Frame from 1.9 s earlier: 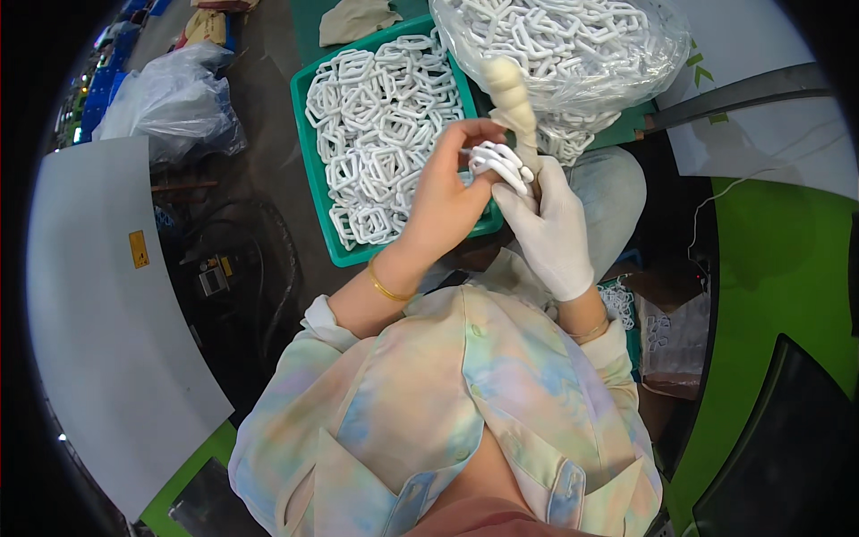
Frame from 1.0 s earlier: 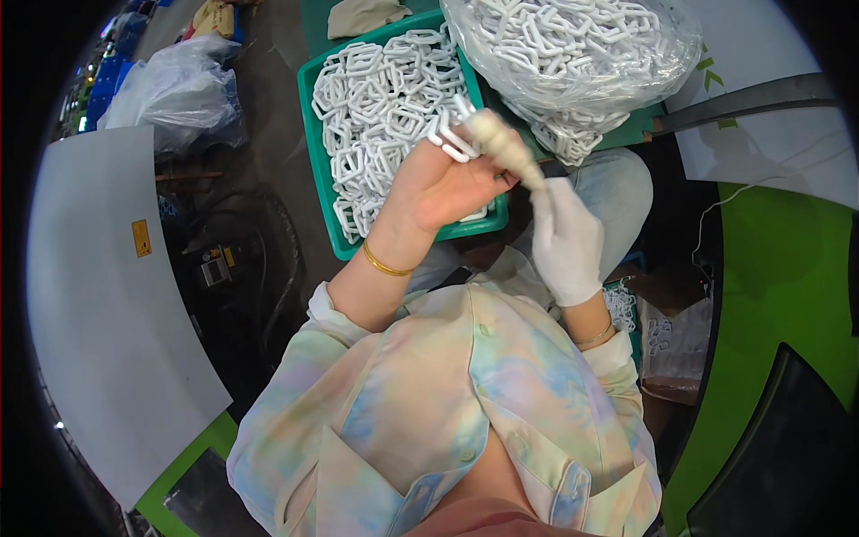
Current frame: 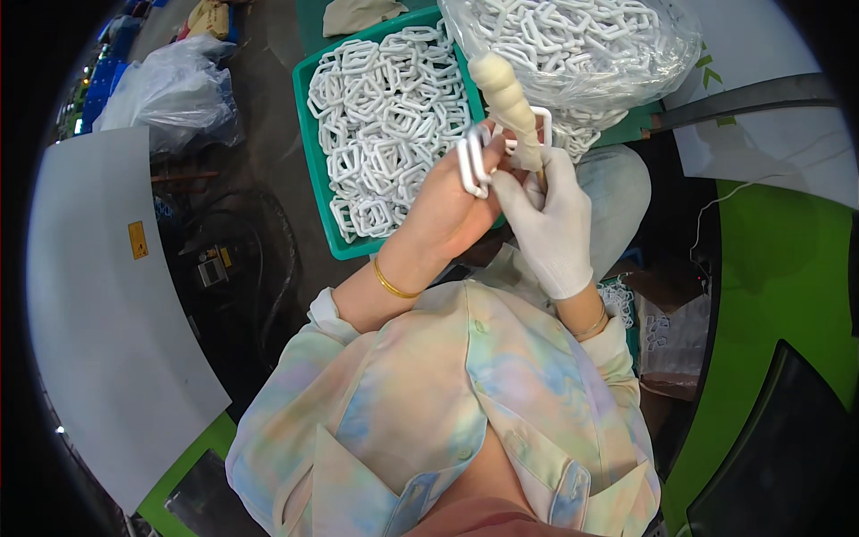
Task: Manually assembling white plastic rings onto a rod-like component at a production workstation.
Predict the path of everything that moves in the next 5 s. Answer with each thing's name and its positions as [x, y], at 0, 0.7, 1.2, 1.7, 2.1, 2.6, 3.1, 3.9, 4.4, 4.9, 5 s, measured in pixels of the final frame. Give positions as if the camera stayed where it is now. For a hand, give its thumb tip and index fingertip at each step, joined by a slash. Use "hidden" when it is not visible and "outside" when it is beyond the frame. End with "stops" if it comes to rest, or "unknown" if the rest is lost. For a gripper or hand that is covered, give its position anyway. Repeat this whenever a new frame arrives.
cream tape-wrapped mallet stick: [515, 115] [538, 140] [542, 132] [682, 139] [678, 155] [666, 149] [653, 142] [642, 135] [619, 138] [606, 139] [600, 138]
bunch of linked white plastic rings: [497, 149] [474, 153] [468, 133] hidden hidden hidden hidden hidden hidden hidden hidden
left hand: [497, 134]/[516, 120] [472, 137]/[500, 114] [459, 111]/[501, 86] outside [597, 31]/outside [591, 51]/[602, 5] [575, 51]/[592, 8] [433, 104]/[443, 83] [413, 81]/[410, 75] [408, 59]/[419, 40] [411, 62]/[418, 44]
right hand: [496, 180]/[520, 164] [565, 191]/[555, 191] [565, 186]/[554, 185] [665, 184]/[644, 182] [664, 198]/[645, 195] unknown

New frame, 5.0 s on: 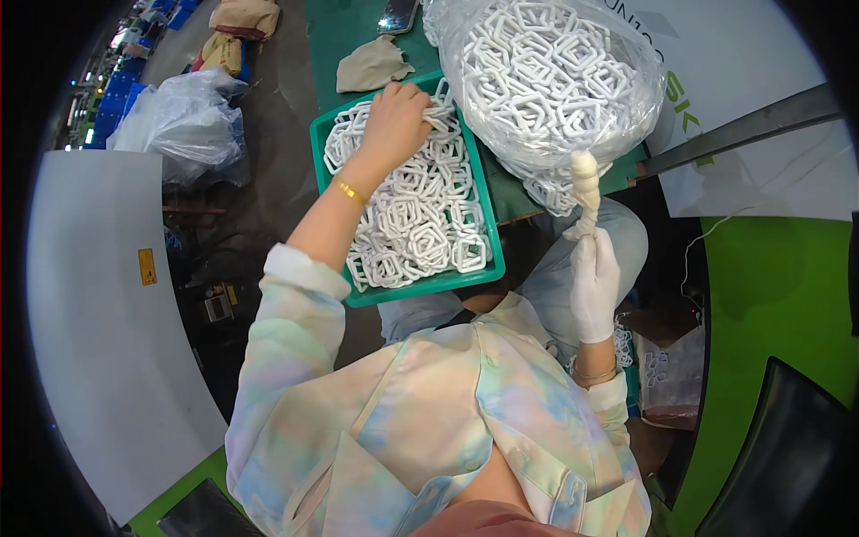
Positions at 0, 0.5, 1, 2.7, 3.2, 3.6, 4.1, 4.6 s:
cream tape-wrapped mallet stick: [588, 193] [486, 168] [525, 135] [478, 201] [531, 137] [485, 153] [514, 164] [506, 167]
bunch of linked white plastic rings: [436, 113] [435, 156] [481, 182] [441, 170] [469, 182] [464, 180] [459, 174] [448, 172]
left hand: [420, 123]/[426, 106] [426, 160]/[418, 141] [476, 193]/[481, 170] [457, 163]/[466, 155] [471, 171]/[488, 153] [469, 166]/[479, 142] [456, 176]/[466, 137] [450, 173]/[458, 128]
right hand: [585, 235]/[569, 235] [505, 210]/[498, 212] [487, 202]/[505, 178] [498, 241]/[496, 239] [499, 203]/[509, 193] [481, 210]/[498, 205] [523, 212]/[515, 221] [521, 215]/[517, 220]

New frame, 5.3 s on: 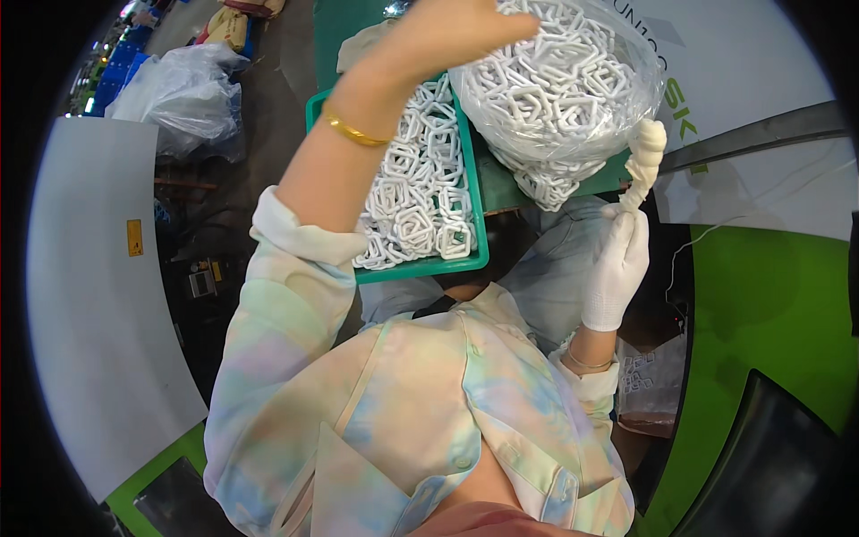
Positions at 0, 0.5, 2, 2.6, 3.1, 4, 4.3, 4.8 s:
cream tape-wrapped mallet stick: [643, 165] [622, 165] [491, 153] [530, 137] [504, 165] [495, 172] [505, 157] [495, 172]
bunch of linked white plastic rings: hidden hidden [457, 139] [496, 175] [457, 142] [465, 158] [490, 181] [469, 169]
left hand: [530, 12]/outside [446, 192]/[450, 170] [438, 146]/[446, 125] [494, 182]/[500, 167] [450, 141]/[453, 122] [469, 155]/[482, 144] [506, 179]/[518, 172] [482, 160]/[492, 152]
right hand: [625, 212]/[604, 212] [610, 210]/[590, 214] [506, 198]/[495, 204] [499, 191]/[505, 174] [506, 209]/[504, 207] [507, 212]/[503, 207] [498, 204]/[505, 195] [515, 209]/[507, 216]

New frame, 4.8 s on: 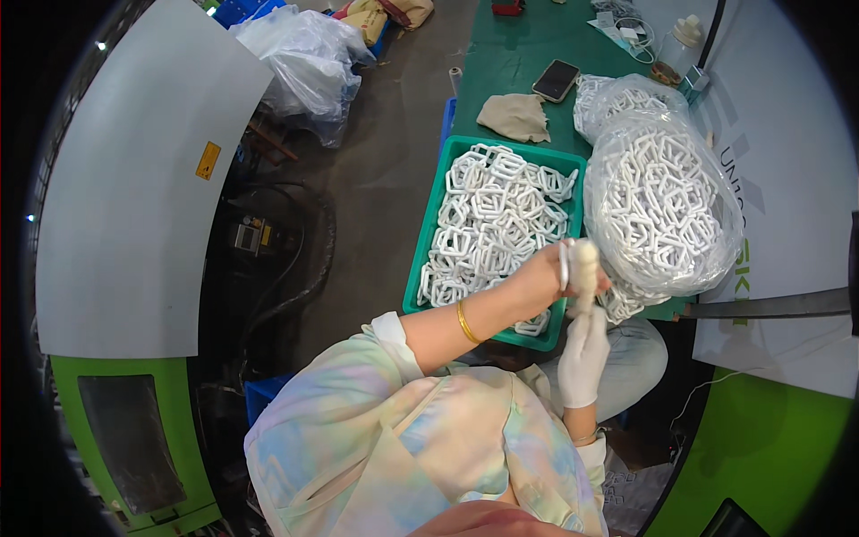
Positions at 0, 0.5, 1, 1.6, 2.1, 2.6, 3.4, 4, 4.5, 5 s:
cream tape-wrapped mallet stick: [585, 275] [586, 283] [582, 258] [592, 266] [591, 280] [556, 281] [657, 275] [718, 303] [709, 309] [701, 309]
bunch of linked white plastic rings: [566, 264] [533, 236] [553, 280] [565, 283] [555, 263] [553, 255] [622, 248] hidden hidden hidden
left hand: [580, 262]/[589, 258] [558, 228]/[567, 227] [580, 278]/[593, 270] [578, 282]/[600, 273] [569, 264]/[590, 250] [562, 254]/[584, 238] [634, 240]/[648, 241] [656, 202]/[680, 166] [654, 214]/[675, 189] [659, 230]/[674, 211]
right hand: [590, 312]/[580, 316] [581, 320]/[580, 315] [558, 304]/[567, 295] [573, 302]/[583, 302] [590, 321]/[582, 325] [562, 327]/[561, 329] [648, 318]/[644, 317] [691, 336]/[676, 334] [684, 338]/[670, 338] [677, 341]/[663, 344]

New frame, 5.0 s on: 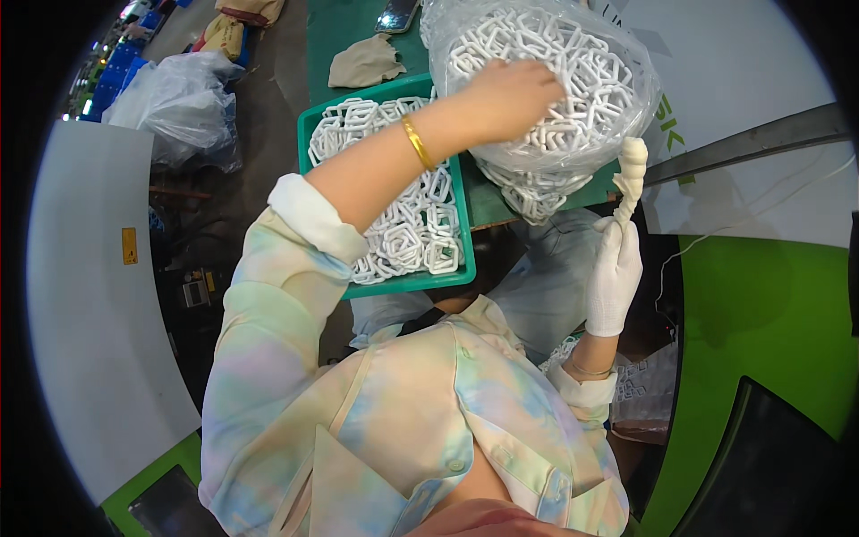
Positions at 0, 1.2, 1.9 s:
cream tape-wrapped mallet stick: [629, 180] [606, 182] [643, 205]
left hand: [547, 112]/[558, 86] [426, 144]/[424, 134] [603, 88]/[607, 83]
right hand: [613, 225]/[600, 231] [586, 224]/[573, 227] [622, 240]/[609, 236]

